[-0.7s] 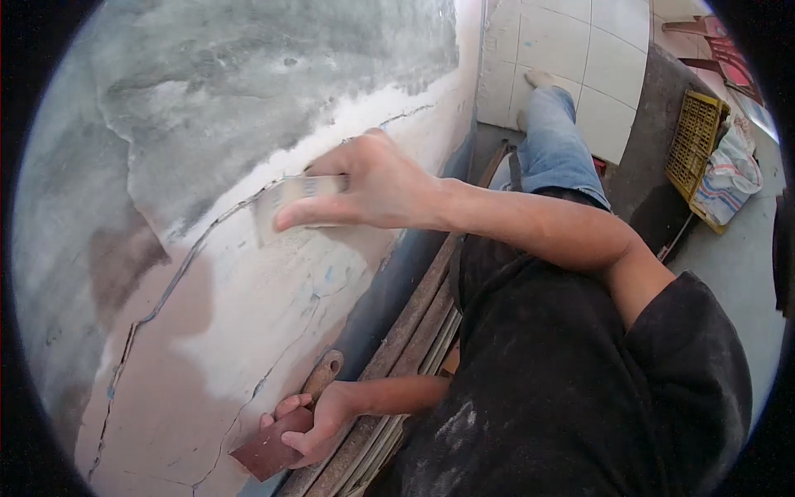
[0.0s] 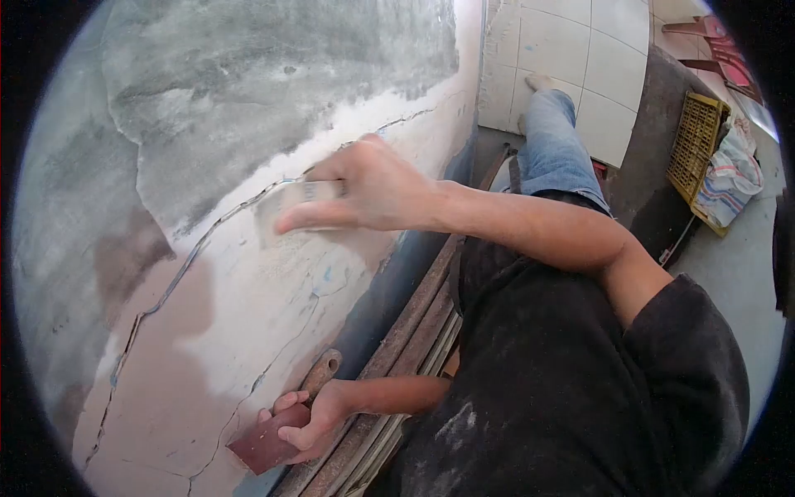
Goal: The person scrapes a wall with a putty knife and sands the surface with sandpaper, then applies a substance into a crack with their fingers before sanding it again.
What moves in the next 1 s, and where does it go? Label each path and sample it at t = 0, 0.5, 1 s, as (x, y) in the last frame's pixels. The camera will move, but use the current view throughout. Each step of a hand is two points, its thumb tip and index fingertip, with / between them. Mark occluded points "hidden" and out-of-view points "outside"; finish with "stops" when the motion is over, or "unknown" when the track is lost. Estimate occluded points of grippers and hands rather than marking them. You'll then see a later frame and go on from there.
folded beige-backed sandpaper: (296, 206) (280, 207) (266, 214)
right hand: (283, 236)/(338, 205) (259, 236)/(324, 214) (264, 235)/(325, 213)

